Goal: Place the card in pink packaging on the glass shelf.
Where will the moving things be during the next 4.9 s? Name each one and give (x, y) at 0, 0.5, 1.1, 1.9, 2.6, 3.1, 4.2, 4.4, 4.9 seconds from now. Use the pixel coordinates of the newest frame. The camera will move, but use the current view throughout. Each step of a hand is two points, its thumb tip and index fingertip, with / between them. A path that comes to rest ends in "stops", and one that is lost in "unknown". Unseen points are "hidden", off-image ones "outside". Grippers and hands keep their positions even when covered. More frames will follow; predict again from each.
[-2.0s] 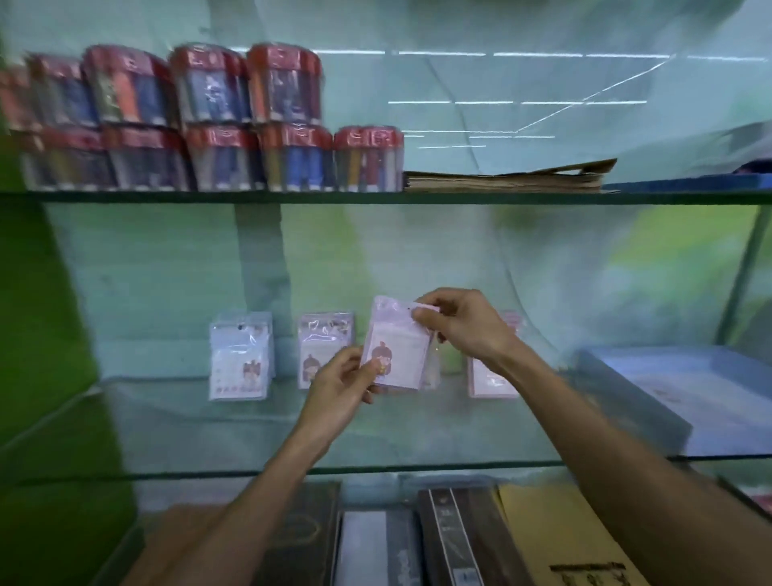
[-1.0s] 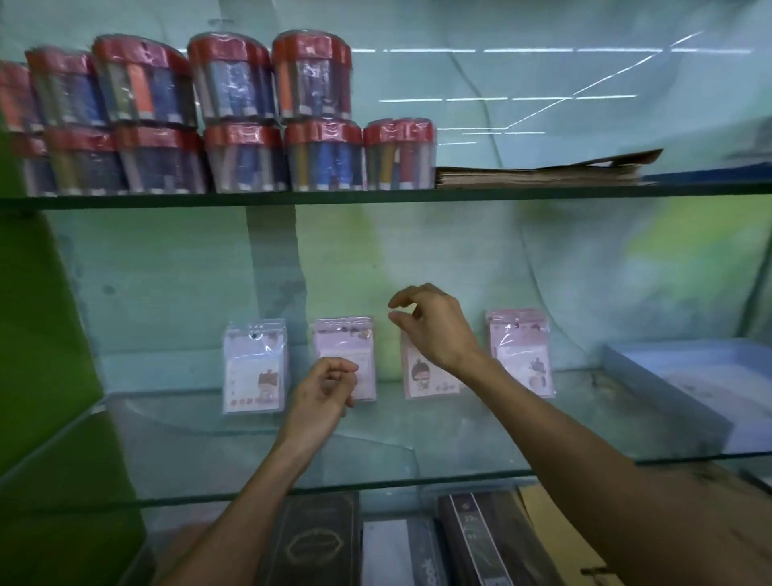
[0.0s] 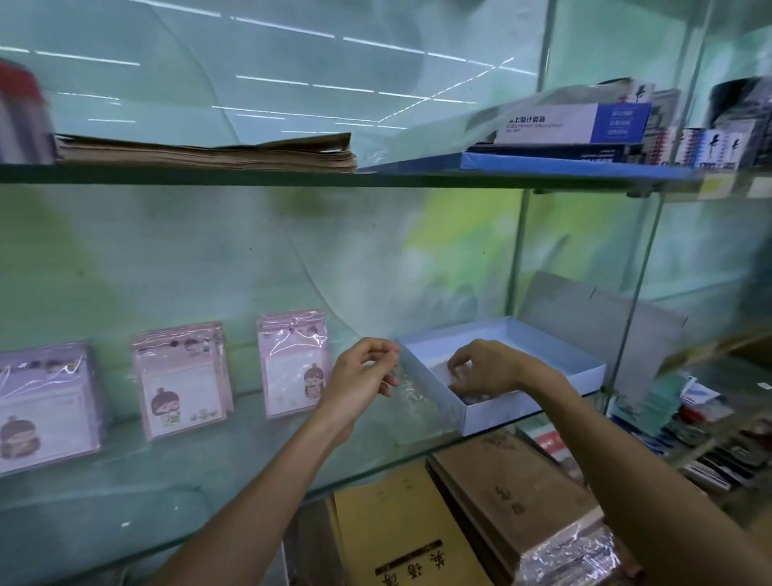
lilac packaged cartoon card: (468, 382) (450, 316) (354, 330) (309, 356) (115, 400) (39, 415) (21, 417) stops
peach-pink packaged cartoon card: hidden (475, 380) (475, 380) (475, 380) (475, 380) (475, 380) (475, 380) (470, 379) (457, 377)
left hand: (391, 356)/(397, 353) (387, 347)/(394, 346) (334, 350)/(339, 339) (231, 361)/(268, 372) outside/(61, 405) outside (229, 392)/(242, 391) (310, 375)/(321, 376) (391, 352)/(399, 357)
right hand: (445, 387)/(455, 376) (475, 296)/(461, 296) (389, 296)/(374, 302) (318, 319)/(313, 323) (110, 359)/(102, 359) (31, 369)/(31, 366) (312, 335)/(308, 337) (408, 345)/(408, 348) (445, 379)/(448, 365)

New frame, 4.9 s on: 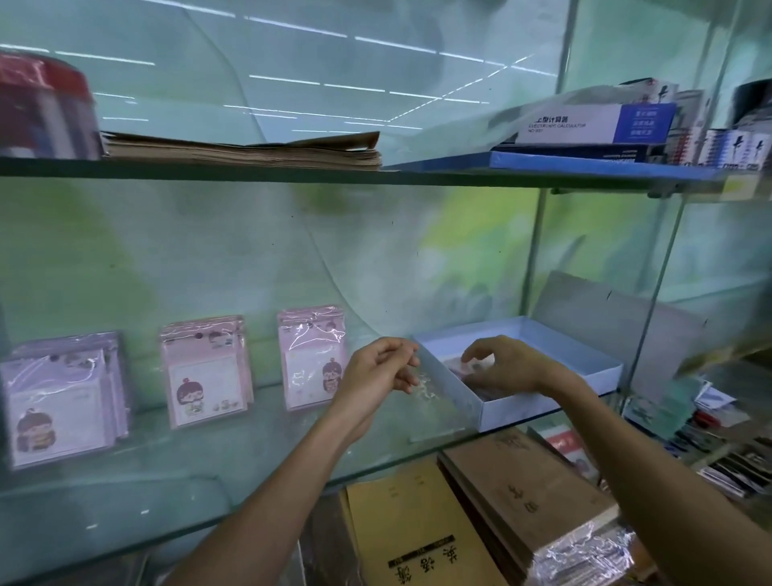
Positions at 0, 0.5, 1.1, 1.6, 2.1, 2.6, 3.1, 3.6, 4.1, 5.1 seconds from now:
peach-pink packaged cartoon card: (473, 375) (470, 302) (336, 350) (236, 370) (149, 408) (141, 417) (191, 381) (202, 384) stops
pink packaged cartoon card: hidden (485, 378) (485, 378) (485, 378) (485, 378) (485, 378) (485, 378) (485, 378) (474, 376) (391, 314)
left hand: (409, 348)/(417, 353) (385, 324)/(393, 320) (307, 303)/(314, 301) (214, 315)/(220, 312) (142, 334)/(149, 333) (138, 354)/(143, 355) (168, 378)/(175, 369) (279, 374)/(290, 371) (411, 364)/(421, 364) (316, 340)/(324, 337)
right hand: (461, 376)/(464, 363) (486, 282)/(460, 284) (370, 326)/(333, 333) (283, 388)/(277, 389) (199, 438)/(205, 421) (193, 449)/(209, 445) (231, 403)/(248, 405) (384, 336)/(384, 343) (462, 390)/(468, 370) (402, 301)/(381, 301)

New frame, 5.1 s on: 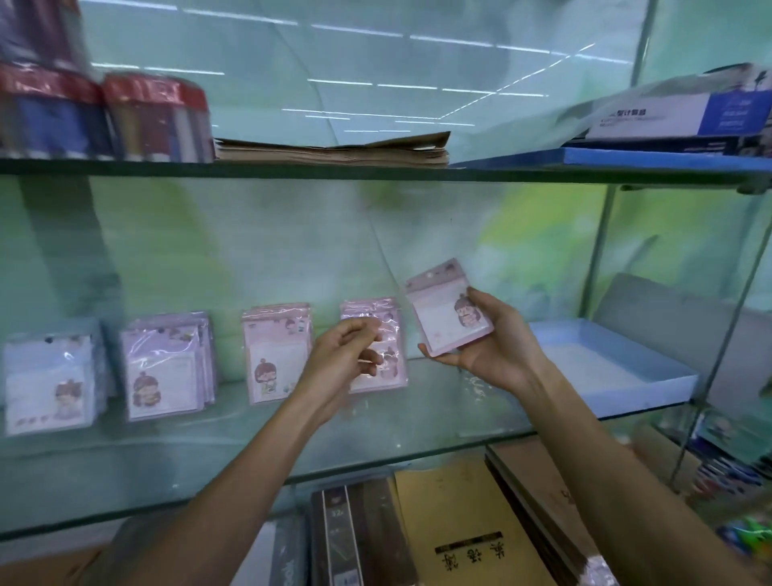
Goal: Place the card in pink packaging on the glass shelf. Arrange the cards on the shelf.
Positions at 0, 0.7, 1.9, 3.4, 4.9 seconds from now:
pink packaged cartoon card: (448, 307) (334, 341) (374, 351) (369, 344) (369, 344)
left hand: (375, 329)/(382, 327) (301, 303)/(307, 302) (361, 363)/(358, 336) (259, 366)/(252, 351) (136, 381)/(135, 375)
right hand: (459, 294)/(438, 295) (351, 345)/(340, 340) (389, 370)/(413, 337) (298, 375)/(324, 334) (188, 383)/(214, 357)

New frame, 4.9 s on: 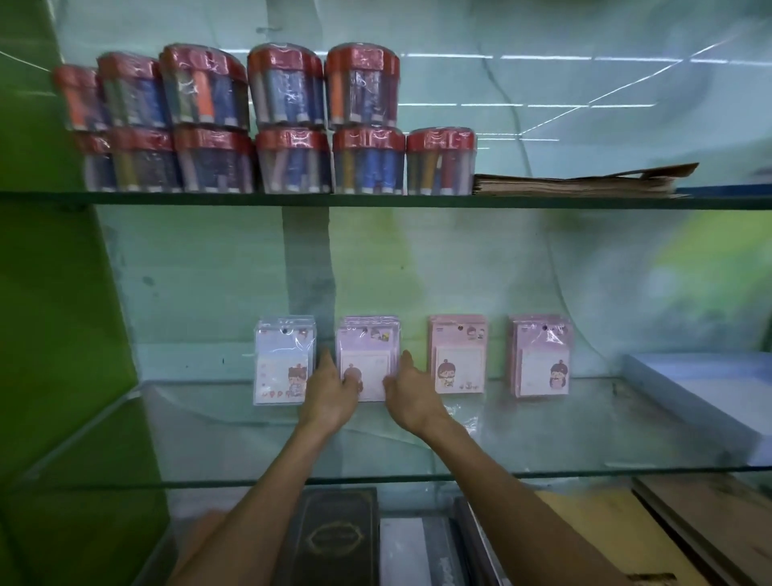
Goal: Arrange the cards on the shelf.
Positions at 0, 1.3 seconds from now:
left hand: (351, 369)/(345, 365) (265, 372)/(249, 344)
right hand: (391, 376)/(403, 356) (302, 388)/(321, 357)

